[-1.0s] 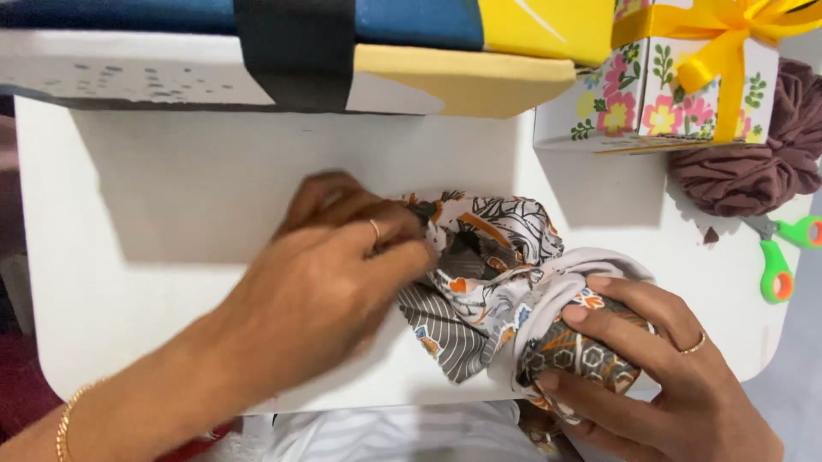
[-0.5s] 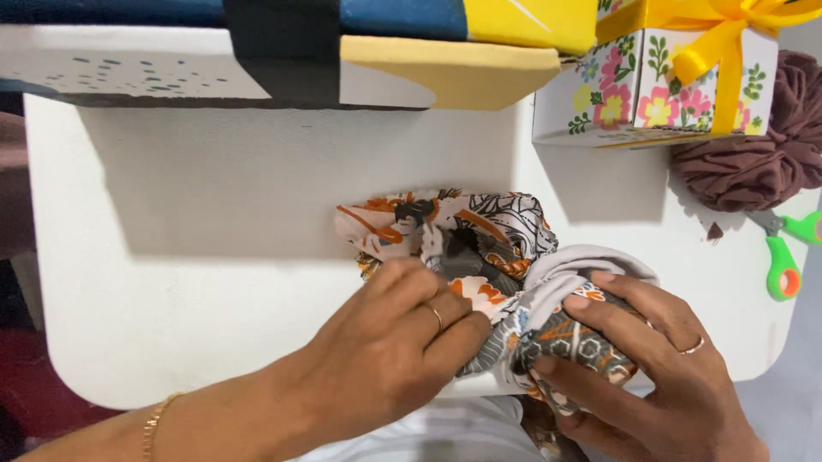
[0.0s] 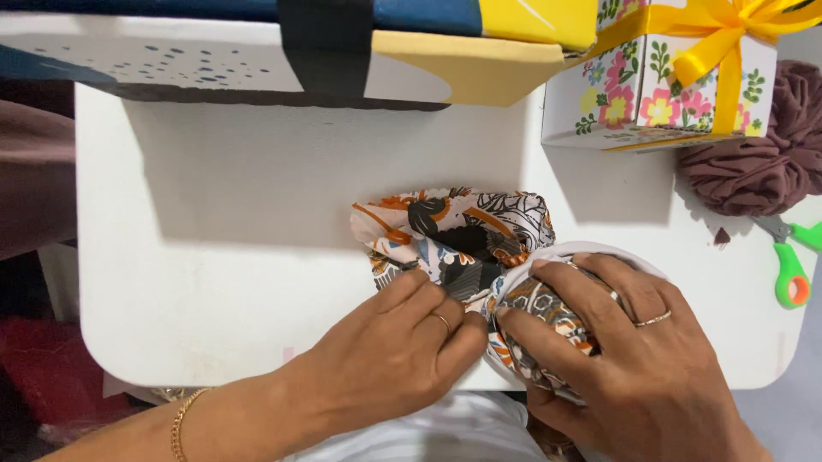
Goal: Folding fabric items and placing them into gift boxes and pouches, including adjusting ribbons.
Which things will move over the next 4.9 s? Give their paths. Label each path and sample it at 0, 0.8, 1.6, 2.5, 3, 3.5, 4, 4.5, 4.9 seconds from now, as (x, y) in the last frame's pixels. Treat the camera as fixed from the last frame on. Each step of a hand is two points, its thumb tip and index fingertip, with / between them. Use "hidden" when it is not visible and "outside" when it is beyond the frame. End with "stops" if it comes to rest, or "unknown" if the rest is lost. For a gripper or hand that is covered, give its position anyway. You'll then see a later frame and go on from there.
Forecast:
patterned fabric rosette with pale mauve cloth wrap: (501, 289) (499, 303) (517, 310) (498, 300) (498, 300) (536, 303) (515, 281) (543, 297) (531, 299)
left hand: (467, 314)/(461, 323) (416, 330)/(426, 318) (432, 308)/(434, 309) (454, 366)/(440, 371) (442, 358)/(425, 370) (554, 435)/(566, 374) (549, 374)/(547, 345) (549, 364)/(544, 333) (560, 363)/(551, 335)
right hand: (538, 358)/(509, 315) (548, 419)/(523, 290) (498, 206)/(502, 188) (507, 205)/(492, 179) (543, 410)/(565, 324) (536, 397)/(583, 296) (607, 247)/(619, 234) (532, 409)/(549, 394) (559, 430)/(537, 399)

